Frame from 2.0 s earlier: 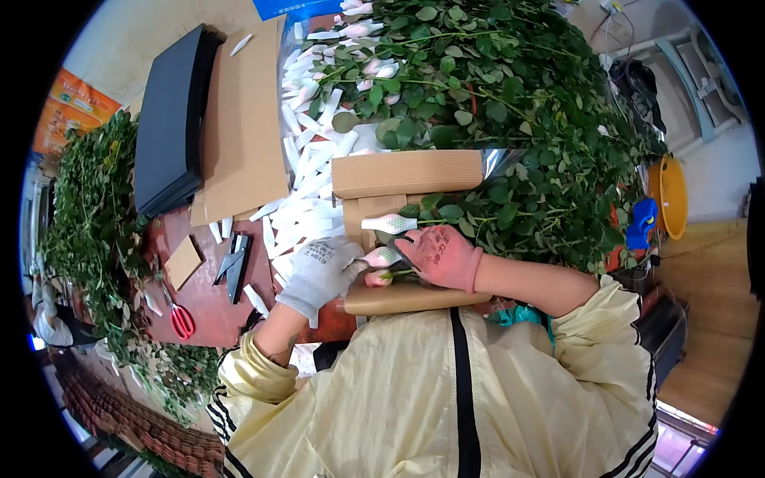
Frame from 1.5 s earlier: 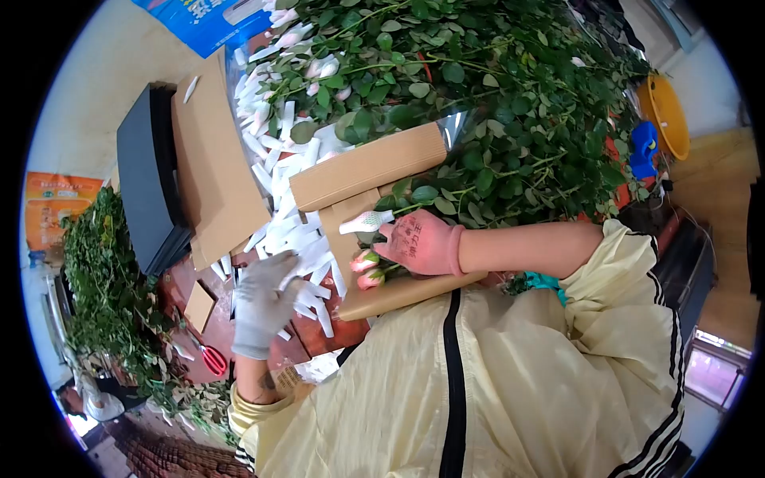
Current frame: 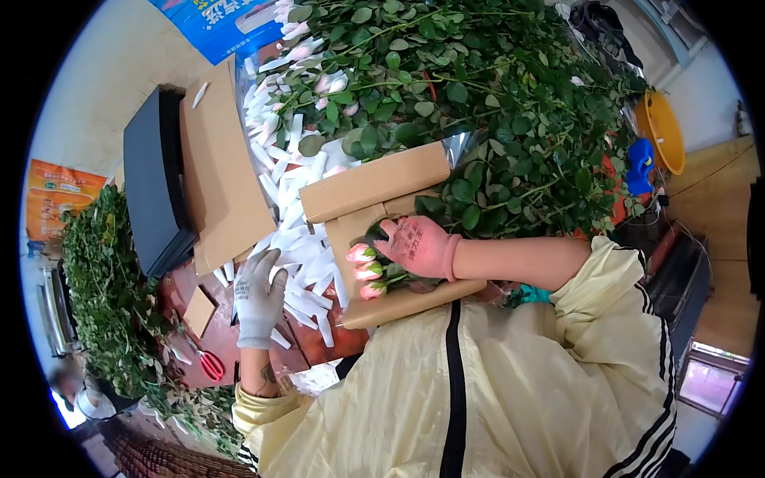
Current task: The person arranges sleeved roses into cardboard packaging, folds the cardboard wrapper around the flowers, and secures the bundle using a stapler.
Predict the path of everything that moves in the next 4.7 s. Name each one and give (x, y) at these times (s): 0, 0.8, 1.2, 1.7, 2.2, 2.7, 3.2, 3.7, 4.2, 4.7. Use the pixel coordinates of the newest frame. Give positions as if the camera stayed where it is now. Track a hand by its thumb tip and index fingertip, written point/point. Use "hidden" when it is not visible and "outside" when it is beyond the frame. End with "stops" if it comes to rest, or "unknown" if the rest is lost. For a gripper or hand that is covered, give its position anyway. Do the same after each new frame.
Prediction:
pink rose: hidden hidden hidden (235, 113) (357, 265) (377, 241) (389, 230) (479, 184) (357, 224) hidden
white mesh bud sleeve: hidden hidden hidden (229, 115) (355, 268) (372, 243) (317, 246) hidden hidden hidden
left hand: (280, 271)/(276, 254) (361, 284)/(362, 259) (362, 284)/(362, 260) (251, 202)/(201, 172) (331, 278)/(327, 240) (345, 248)/(346, 234) (292, 273)/(289, 270) (373, 287)/(364, 252) (386, 294)/(371, 266) (388, 284)/(366, 245)
right hand: (393, 251)/(385, 243) (322, 102)/(324, 97) (313, 92)/(311, 89) (352, 56)/(336, 64) (492, 204)/(477, 194) (421, 231)/(411, 219) (461, 226)/(435, 206) (501, 184)/(486, 156) (401, 226)/(394, 216) (395, 236)/(382, 230)

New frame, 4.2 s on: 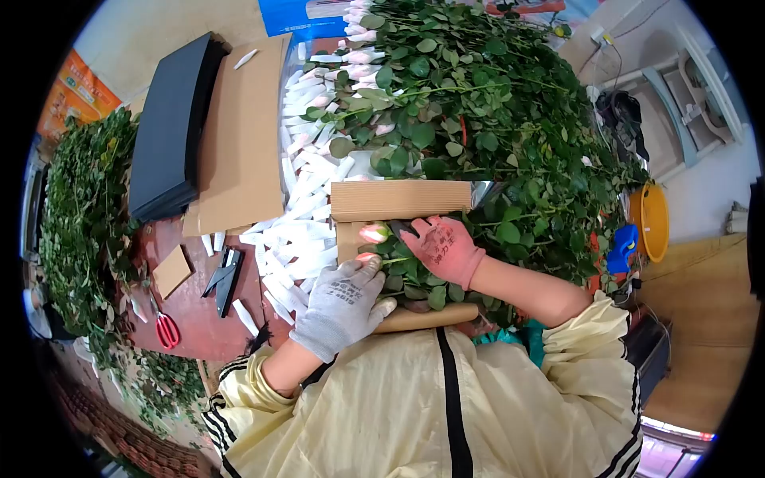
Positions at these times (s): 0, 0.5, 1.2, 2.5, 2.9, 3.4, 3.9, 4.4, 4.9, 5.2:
open salmon-pink rose: hidden hidden hidden (472, 203) (499, 247) (495, 254) (506, 230) outside hidden hidden
left hand: (389, 304)/(379, 275) (393, 295)/(380, 254) (393, 295)/(381, 252) (300, 237)/(284, 179) (500, 269)/(517, 214) (500, 275)/(511, 223) (481, 278)/(490, 212) (440, 292)/(439, 253) (366, 303)/(367, 272) (309, 389)/(311, 384)
right hand: (414, 246)/(409, 236) (408, 254)/(396, 245) (369, 80)/(362, 74) (503, 220)/(504, 188) (491, 251)/(499, 219) (484, 256)/(495, 222) (559, 219)/(568, 191) outside/(650, 461) (498, 409)/(499, 407) (541, 356)/(530, 337)

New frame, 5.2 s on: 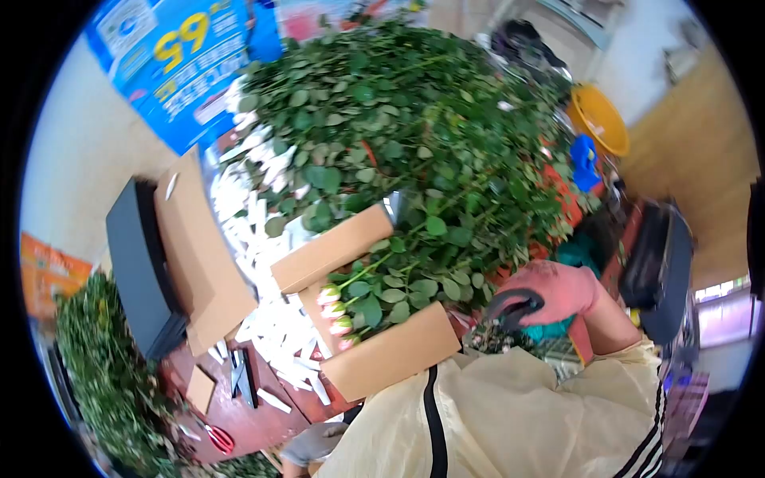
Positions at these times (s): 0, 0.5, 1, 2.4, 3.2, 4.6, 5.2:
pale pink rose: hidden hidden hidden hidden (284, 292) (374, 239) (325, 292)
left hand: (345, 436)/(347, 432) (374, 431)/(371, 423) (366, 413)/(364, 404) (306, 415)/(308, 400) (262, 327)/(243, 306) (356, 327)/(320, 284) (367, 338)/(342, 323)
right hand: (514, 325)/(494, 313) (393, 345)/(382, 340) (388, 324)/(357, 315) outside (336, 274)/(310, 249) (418, 199)/(391, 191) (371, 279)/(352, 273)

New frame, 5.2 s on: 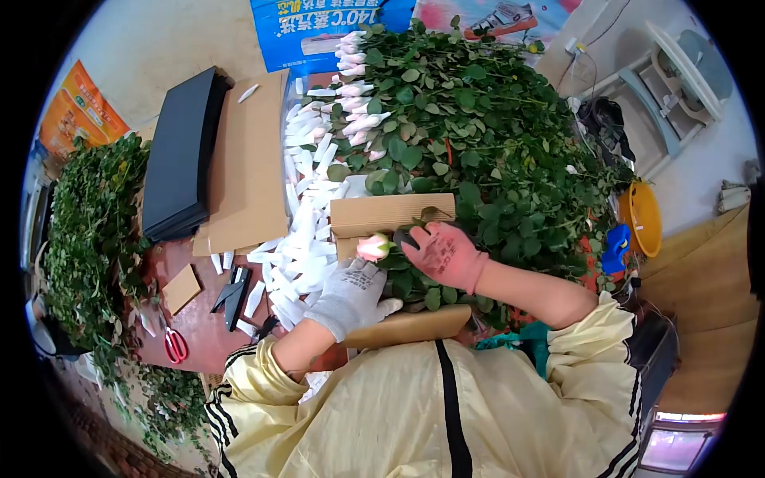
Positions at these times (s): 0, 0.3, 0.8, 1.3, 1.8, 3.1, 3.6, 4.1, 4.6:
left hand: (396, 304)/(374, 282) (397, 301)/(378, 273) (382, 295)/(379, 271) (364, 332)/(367, 310) (373, 335)/(373, 308) (382, 315)/(366, 285) (382, 299)/(365, 271) (349, 307)/(346, 266) (353, 307)/(346, 265)
right hand: (421, 254)/(406, 241) (401, 253)/(385, 242) (408, 256)/(400, 246) (394, 307)/(400, 295) (394, 295)/(397, 278) (388, 268)/(391, 257) (392, 256)/(397, 243) (389, 255)/(387, 238) (389, 256)/(387, 238)

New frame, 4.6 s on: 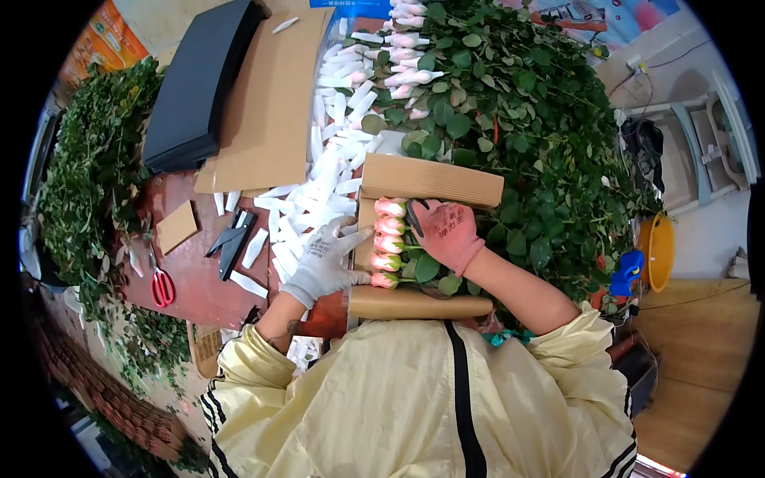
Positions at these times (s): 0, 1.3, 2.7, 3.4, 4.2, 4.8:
black stapler: (233, 241) (233, 241) (245, 243) (297, 179) (321, 172) (224, 244)
left hand: (366, 278)/(368, 230) (393, 318)/(404, 293) (242, 254)/(248, 226) (283, 190)/(262, 154) (310, 163)/(294, 145) (266, 246)/(260, 210)
right hand: (417, 229)/(419, 209) (421, 286)/(410, 264) (403, 264)/(403, 225) stops

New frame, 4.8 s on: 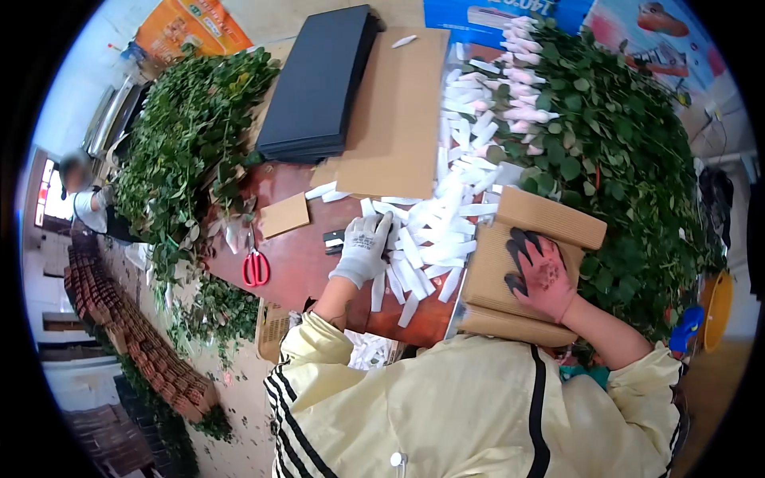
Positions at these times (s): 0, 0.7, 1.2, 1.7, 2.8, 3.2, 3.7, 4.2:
black stapler: (339, 241) (361, 241) (361, 241) (361, 241) (361, 241) (361, 241) (361, 241) hidden
small cardboard piece: (285, 215) (272, 181) (539, 287) (517, 271) stops
bunch of sleeved roses: hidden hidden hidden hidden (557, 98) (546, 94) (621, 67) (657, 80)
left hand: (384, 251)/(387, 217) (291, 193)/(263, 157) (485, 287)/(463, 242) (496, 333)/(514, 291) (505, 319)/(512, 296) (505, 298)/(504, 286) (504, 314)/(514, 294) (605, 182)/(582, 138)
right hand: (509, 292)/(518, 252) (524, 292)/(528, 253) (559, 282)/(551, 283) (534, 269)/(545, 263) (571, 112)/(564, 85) (563, 107)/(560, 87) (626, 82)/(632, 64) (655, 90)/(662, 74)

